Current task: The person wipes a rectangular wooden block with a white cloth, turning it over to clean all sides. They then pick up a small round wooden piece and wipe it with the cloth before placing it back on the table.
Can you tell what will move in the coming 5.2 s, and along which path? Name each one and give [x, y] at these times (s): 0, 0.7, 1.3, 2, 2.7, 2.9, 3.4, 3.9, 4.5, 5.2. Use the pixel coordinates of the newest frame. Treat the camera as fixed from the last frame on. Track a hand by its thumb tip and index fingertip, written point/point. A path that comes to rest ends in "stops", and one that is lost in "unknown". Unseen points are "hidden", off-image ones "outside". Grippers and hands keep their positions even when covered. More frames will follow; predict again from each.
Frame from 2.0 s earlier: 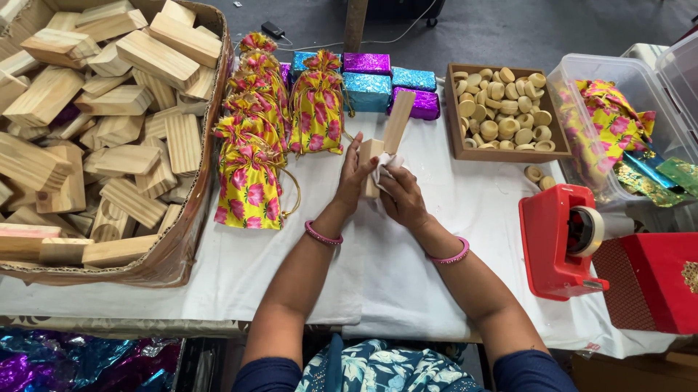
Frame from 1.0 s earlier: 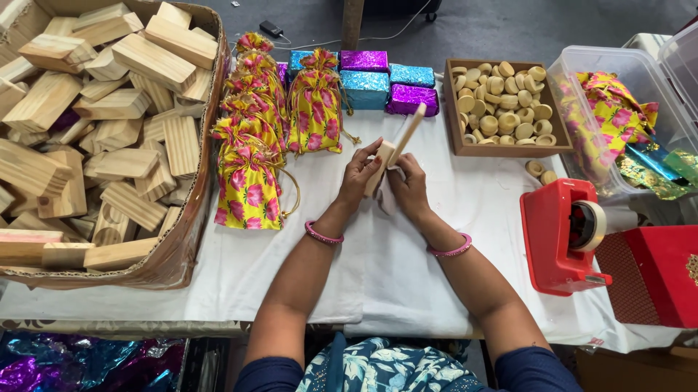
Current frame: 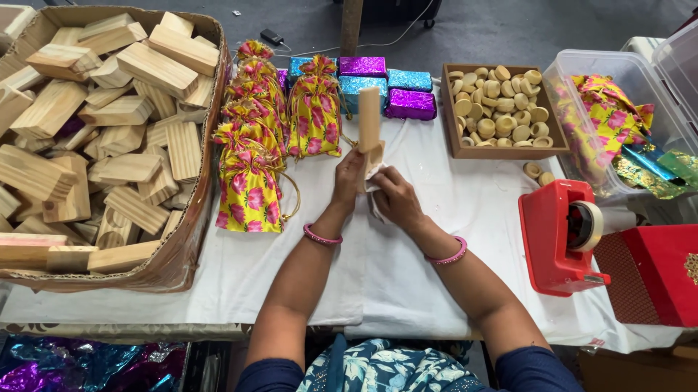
wooden block with swivel lid: [370, 147] [383, 156] [390, 171] [397, 166] [401, 175] [381, 196] [395, 183] [398, 179] [398, 178] [390, 182]
white cloth: [375, 185] [400, 157] [440, 151] [438, 153] [452, 150] [427, 150] [464, 146] [475, 144] [475, 143] [450, 152]
left hand: [360, 153]/[372, 145] [373, 159]/[378, 140] [390, 174]/[399, 176] [390, 172]/[399, 164] [397, 175]/[402, 163] [391, 173]/[398, 163] [394, 174]/[403, 165] stops
right hand: [379, 190]/[369, 182] [388, 180]/[395, 159] [387, 180]/[428, 155] [401, 169]/[428, 148] [437, 153]/[458, 141] [401, 168]/[432, 144] [432, 153]/[469, 140] [437, 153]/[472, 138] [417, 158]/[448, 140] [400, 169]/[426, 142]

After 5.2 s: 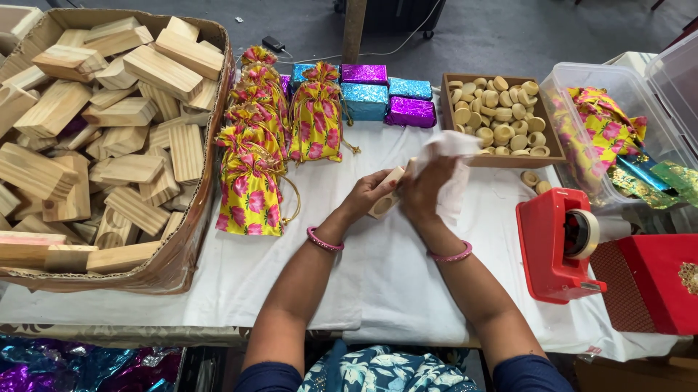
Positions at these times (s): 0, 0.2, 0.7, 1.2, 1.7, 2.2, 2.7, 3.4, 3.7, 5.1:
wooden block with swivel lid: [389, 187] [378, 203] [378, 193] [384, 149] [382, 158] [382, 157] [370, 148] [368, 146] stops
white cloth: [448, 158] [422, 167] [430, 167] [420, 175] [405, 174] [424, 177] [390, 178] [399, 180] [401, 181] [388, 163]
left hand: [394, 182]/[402, 173] [388, 182]/[396, 181] [380, 171]/[391, 163] [369, 161]/[379, 154] [376, 165]/[380, 157] [376, 165]/[380, 156] [366, 157]/[366, 147] stops
right hand: [399, 174]/[425, 148] [377, 196]/[384, 165] [385, 174]/[417, 145] [376, 183]/[385, 163] [381, 186]/[383, 184] [390, 187]/[392, 182] [373, 191]/[375, 190] [372, 191]/[368, 184] [367, 190]/[365, 179] [378, 190]/[381, 160]

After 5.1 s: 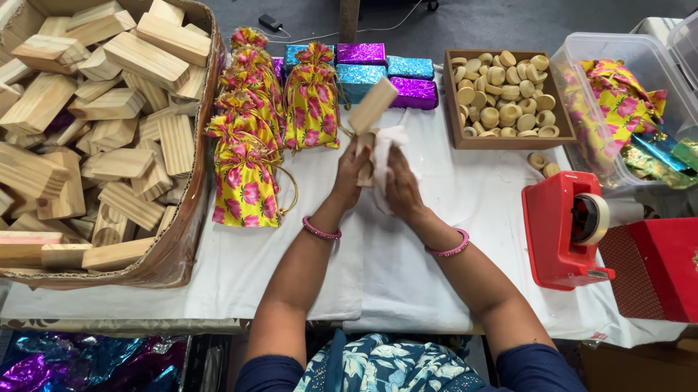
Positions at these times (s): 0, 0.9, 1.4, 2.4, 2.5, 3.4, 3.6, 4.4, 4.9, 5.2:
wooden block with swivel lid: [365, 136] [385, 151] [383, 141] stops
white cloth: [387, 152] [404, 178] [402, 191] [402, 191] [402, 191] [402, 191] [402, 191] [402, 158] [397, 186] [397, 187]
small round wooden piece: hidden hidden hidden [459, 104] [410, 133] [379, 145] [384, 147] stops
small round wooden piece: hidden hidden hidden [470, 102] [420, 130] [401, 154] [401, 154] hidden hidden hidden
left hand: [364, 146]/[367, 133] [385, 171]/[371, 141] [408, 192]/[399, 155] [401, 169]/[398, 144] [394, 165]/[390, 138] [385, 154]/[377, 133] [386, 156]/[381, 137] [385, 162]/[387, 137] [383, 158]/[389, 146] [384, 159]/[389, 147]
right hand: [379, 178]/[382, 147] [411, 163]/[407, 159] [479, 122]/[484, 119] [454, 116]/[463, 111] [410, 150]/[415, 138] [403, 164]/[414, 132] [428, 152]/[426, 145] [390, 174]/[390, 153] [394, 171]/[395, 155] [389, 176]/[396, 154]

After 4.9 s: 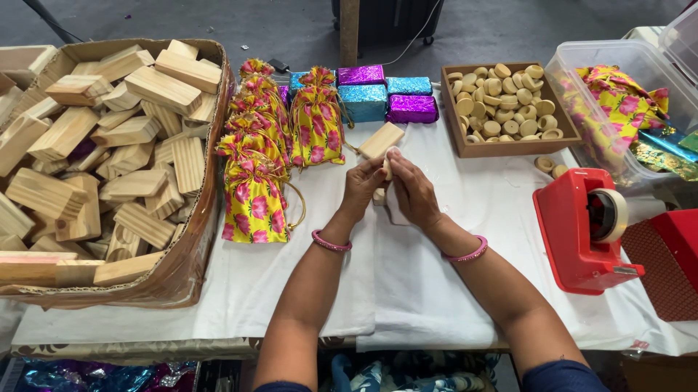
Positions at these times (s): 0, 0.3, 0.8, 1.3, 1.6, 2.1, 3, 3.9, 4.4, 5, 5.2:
white cloth: [395, 185] [395, 186] [399, 181] [395, 185] [394, 197] [391, 181] [398, 192] [399, 200] [397, 200] [413, 190] [412, 201]
left hand: [384, 169]/[389, 158] [385, 169]/[388, 159] [368, 159]/[378, 146] [385, 170]/[386, 150] [384, 167]/[386, 150] [375, 161]/[379, 145] [376, 162]/[380, 161] [392, 177]/[391, 154] [377, 165]/[387, 155] [394, 173]/[391, 157] [391, 174]/[391, 157]
right hand: [393, 176]/[392, 159] [389, 181]/[392, 158] [396, 177]/[394, 166] [387, 183]/[388, 162] [388, 180]/[392, 153] [383, 191]/[386, 164] [394, 178]/[400, 168] [401, 177]/[401, 172] [391, 181]/[387, 171] [416, 161]/[415, 148] [403, 179]/[403, 158]

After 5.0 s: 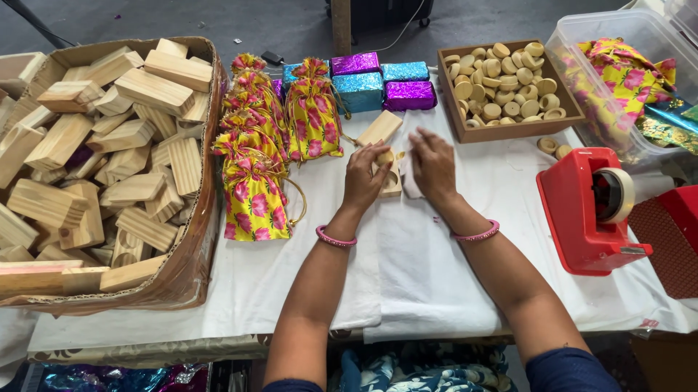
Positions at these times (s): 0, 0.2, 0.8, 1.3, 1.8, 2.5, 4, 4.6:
white cloth: [410, 180] [410, 190] [405, 173] [400, 187] [397, 190] [394, 181] stops
small round wooden piece: [400, 156] [398, 156] [390, 158] [390, 155] [388, 156] [388, 161] [388, 153] [385, 150]
right hand: [412, 149]/[411, 135] [400, 168]/[400, 147] [396, 170]/[399, 152] [401, 164]/[401, 154] [398, 165]/[394, 157] [398, 165]/[392, 150] [396, 156]/[401, 131] [388, 170]/[386, 154]

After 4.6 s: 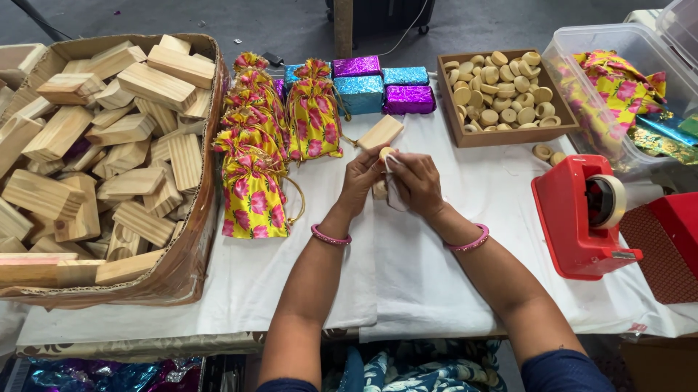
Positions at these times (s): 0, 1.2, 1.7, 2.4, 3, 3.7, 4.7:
wooden block with swivel lid: [378, 139] [378, 139] [378, 139] [378, 139] [378, 139] [385, 166] [377, 176]
white cloth: [394, 185] [394, 190] [392, 189] [396, 190] [450, 158] [448, 187] [417, 185]
small round wooden piece: [386, 154] [386, 158] [386, 160] [387, 161] [397, 176] [398, 207] [398, 207]
left hand: [383, 160]/[389, 145] [387, 168]/[385, 151] [386, 167]/[382, 162] [381, 165]/[381, 148] [396, 182]/[396, 162] [387, 172]/[368, 135] [384, 163]/[369, 146]
right hand: [390, 173]/[388, 157] [390, 173]/[390, 157] [394, 170]/[392, 155] [388, 173]/[395, 157] [480, 129]/[491, 112] [398, 170]/[398, 158] [385, 207]/[383, 198]

